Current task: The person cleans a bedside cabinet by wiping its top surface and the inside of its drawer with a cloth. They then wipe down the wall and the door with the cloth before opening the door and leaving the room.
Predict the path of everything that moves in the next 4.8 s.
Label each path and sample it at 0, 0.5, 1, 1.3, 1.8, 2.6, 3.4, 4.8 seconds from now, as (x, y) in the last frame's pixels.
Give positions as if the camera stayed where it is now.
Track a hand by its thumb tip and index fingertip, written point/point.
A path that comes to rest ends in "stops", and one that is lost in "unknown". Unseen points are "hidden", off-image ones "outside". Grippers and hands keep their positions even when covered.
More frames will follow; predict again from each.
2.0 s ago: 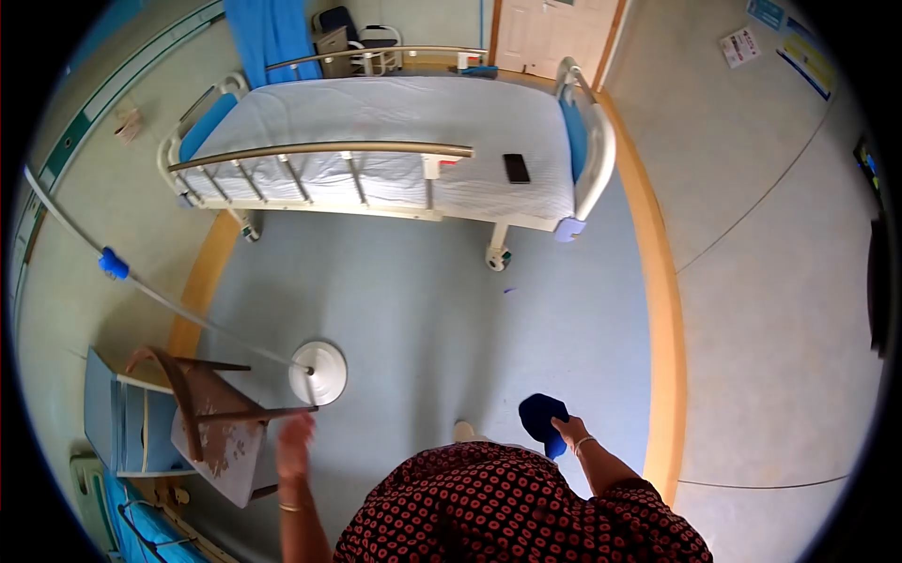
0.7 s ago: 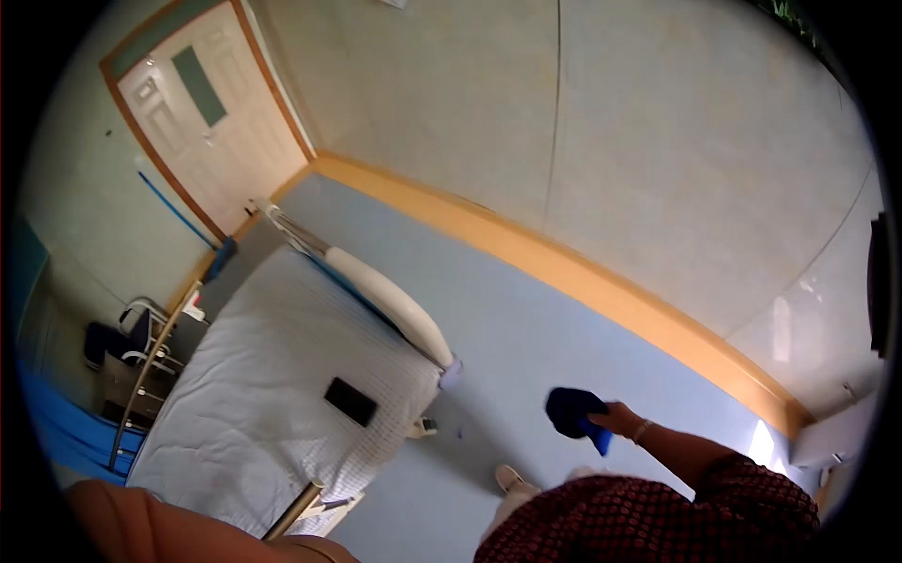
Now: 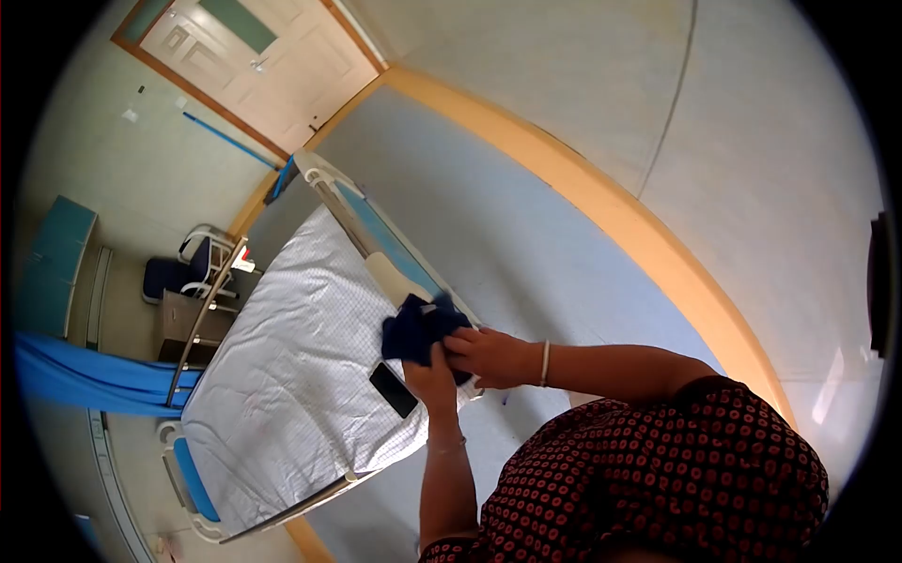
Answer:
dark blue cloth: (423, 331) (430, 315) (408, 297) (377, 255) (348, 215) (319, 195) (296, 152) (244, 224)
left hand: (435, 346)/(413, 335) (429, 310)/(394, 304) (416, 298)/(378, 296) (377, 248)/(346, 249) (345, 209)/(317, 209) (301, 189)/(306, 207) (298, 153)/(288, 156) (227, 230)/(238, 236)
right hand: (479, 386)/(456, 364) (619, 322)/(621, 318) (570, 233)/(577, 235) (504, 190)/(506, 194) (560, 174)/(561, 169) (489, 108)/(494, 106) (398, 98)/(401, 102) (323, 136)/(321, 136)

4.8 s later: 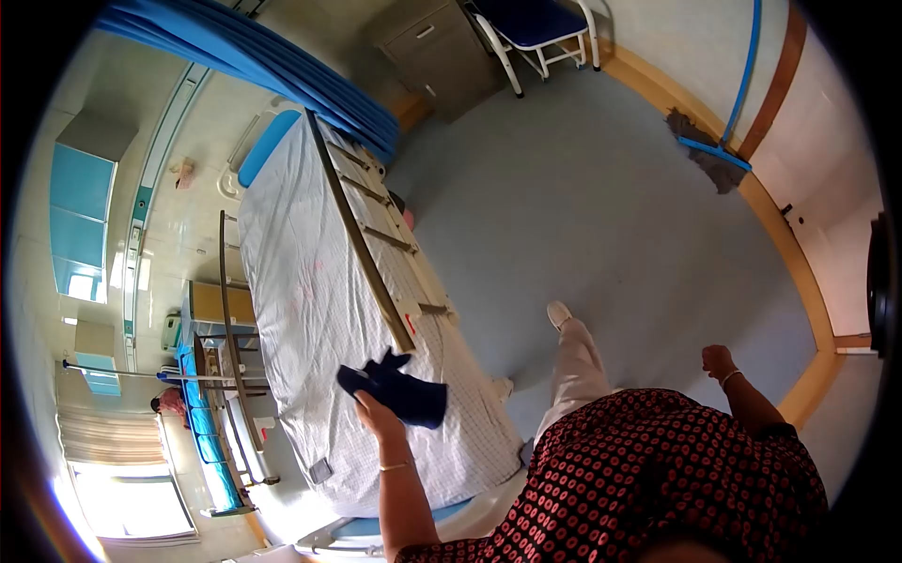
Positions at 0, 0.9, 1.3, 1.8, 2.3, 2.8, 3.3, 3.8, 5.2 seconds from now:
dark blue cloth: (399, 391) (408, 323) (380, 268) (347, 198) (326, 146) (311, 129) (315, 128) (313, 122) hidden
blue privacy curtain: (261, 56) (261, 56) (261, 56) (261, 56) (261, 56) (261, 56) (251, 41) (255, 83) (302, 62)
left hand: (360, 387)/(376, 384) (411, 325)/(379, 319) (382, 268)/(354, 265) (352, 197)/(327, 194) (332, 144)/(314, 143) (321, 117)/(308, 115) (322, 125)/(307, 128) (319, 121)/(308, 124) (312, 131)/(301, 134)
right hand: (705, 369)/(708, 364) (613, 218)/(617, 221) (591, 141)/(595, 140) (488, 101)/(493, 106) (401, 87)/(404, 88) (298, 70)/(289, 73) (287, 52)/(288, 51) (278, 62)/(276, 61) (415, 19)/(412, 14)

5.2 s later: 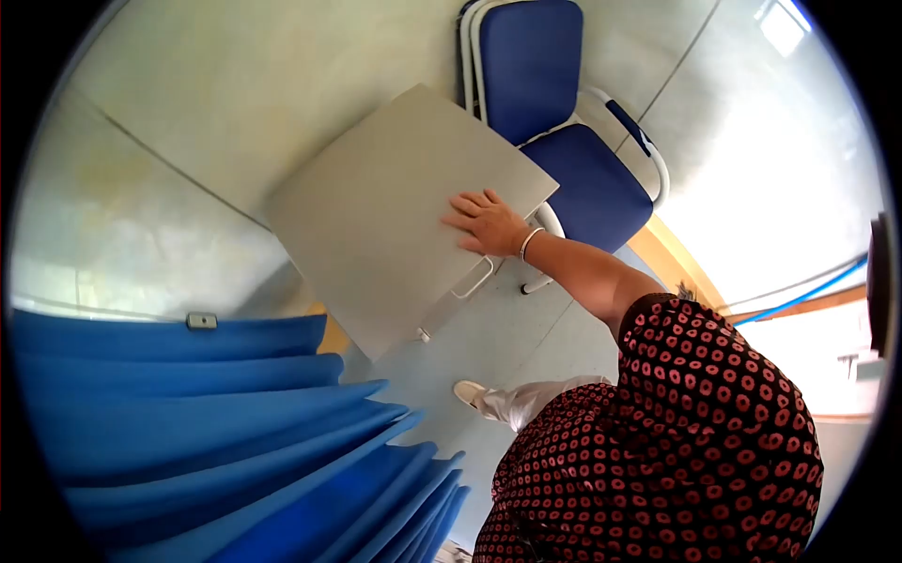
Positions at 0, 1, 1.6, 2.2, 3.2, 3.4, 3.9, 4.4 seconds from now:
dark blue cloth: hidden (433, 351) (523, 178) (536, 240) (567, 348) (582, 311) (587, 275) (536, 287)
stainless steel bedside cabinet: (406, 218) (406, 218) (393, 216) (411, 261) (414, 378) (415, 391) (391, 370) (391, 370)
blue padded chair with white frame: (561, 138) (561, 138) (561, 138) (561, 138) (561, 138) (561, 138) (561, 138) (558, 188)
left hand: (322, 547)/(305, 555) (439, 357)/(425, 346) (371, 322)/(365, 340) (378, 377)/(373, 391) (407, 509)/(409, 517) (412, 516)/(407, 525) (414, 511)/(411, 510) (412, 500)/(406, 501)
right hand: (461, 242)/(446, 218) (474, 378)/(436, 346) (519, 161)/(515, 166) (532, 229)/(532, 220) (567, 349)/(558, 333) (580, 313)/(576, 307) (588, 279)/(581, 274) (553, 286)/(548, 278)

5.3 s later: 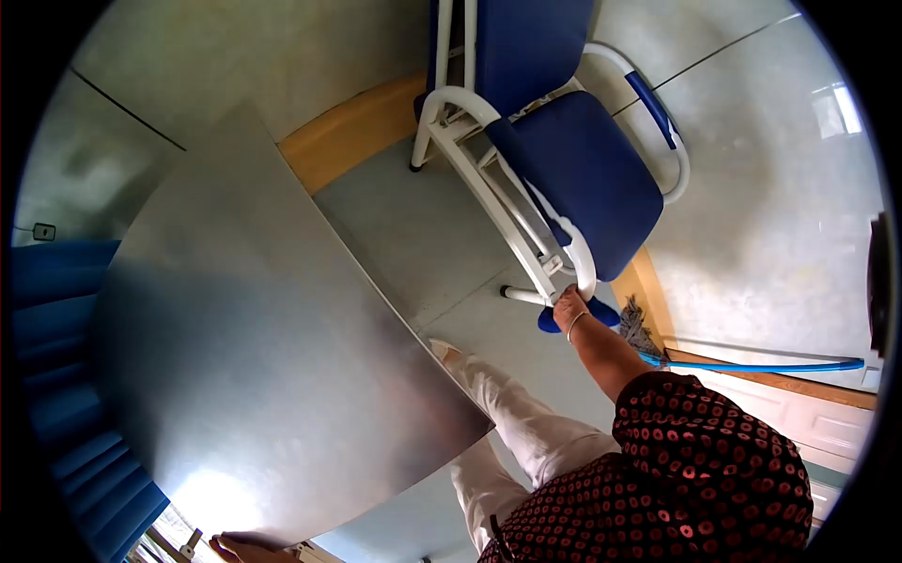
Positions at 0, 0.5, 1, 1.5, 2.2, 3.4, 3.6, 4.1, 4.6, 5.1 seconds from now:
dark blue cloth: (578, 315) (493, 142) (458, 120) (460, 124) (177, 6) hidden hidden (88, 297) (89, 314) hidden
blue padded chair with white frame: (552, 148) (545, 89) (509, 57) (513, 32) hidden hidden hidden hidden hidden hidden
left hand: (217, 540)/(209, 535) (191, 560)/(186, 554) (132, 521)/(135, 518) (199, 501)/(178, 513) (213, 525)/(201, 537) unknown
right hand: (564, 315)/(564, 306) (490, 142)/(502, 120) (453, 122)/(460, 101) (458, 127)/(469, 105) (193, 12)/(189, 14) unknown

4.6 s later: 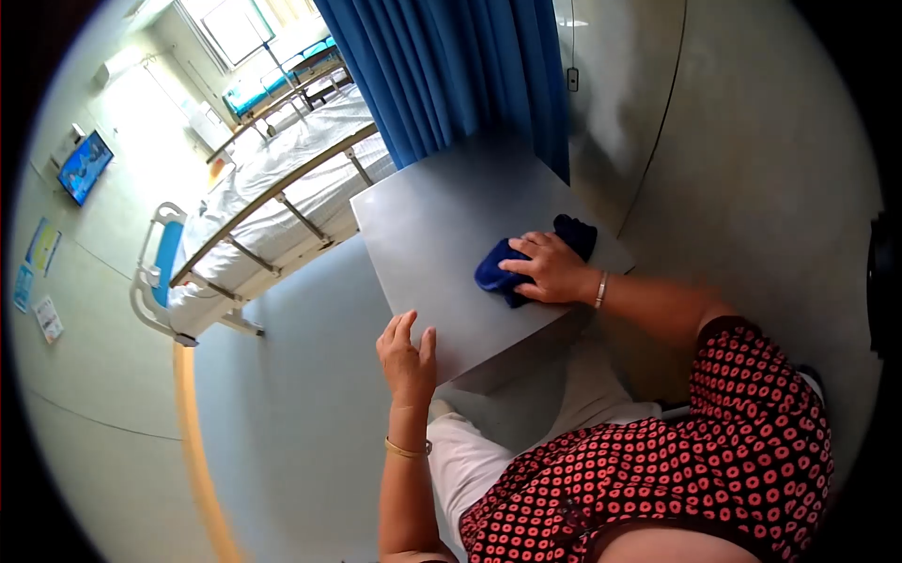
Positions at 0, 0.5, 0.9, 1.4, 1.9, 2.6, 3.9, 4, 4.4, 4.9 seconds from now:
dark blue cloth: (528, 260) (499, 157) (470, 173) (491, 275) (513, 281) (501, 229) (405, 213) (411, 226) (466, 266) (506, 363)
left hand: (428, 330)/(409, 312) (440, 362)/(401, 339) (415, 390)/(380, 370) unknown
right hand: (518, 285)/(505, 262) (468, 169)/(473, 151) (441, 190)/(448, 176) (480, 305)/(470, 281) (495, 308)/(487, 281) (466, 247)/(466, 220) (370, 242)/(375, 234) (375, 262)/(378, 252) (422, 320)/(418, 311) (483, 427)/(472, 416)

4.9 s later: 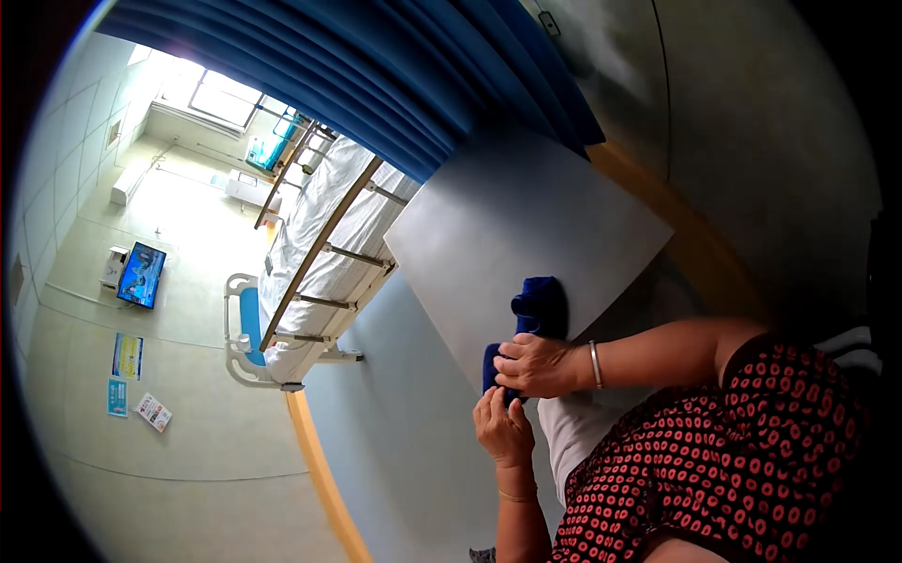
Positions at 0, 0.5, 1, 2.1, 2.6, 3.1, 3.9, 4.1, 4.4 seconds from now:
dark blue cloth: (527, 327) (585, 200) (541, 131) (435, 239) (539, 257) (519, 146) (425, 183) (422, 189) (462, 137)
left hand: (514, 396)/(500, 389) (471, 322)/(436, 319) (452, 285)/(419, 293) (444, 283)/(399, 293) (440, 283)/(408, 294) stops
right hand: (519, 383)/(509, 376) (556, 231)/(549, 203) (501, 147)/(506, 131) (421, 282)/(420, 274) (543, 305)/(522, 292) (493, 166)/(493, 148) (399, 220)/(407, 206) (404, 208)/(413, 194) (451, 142)/(470, 133)

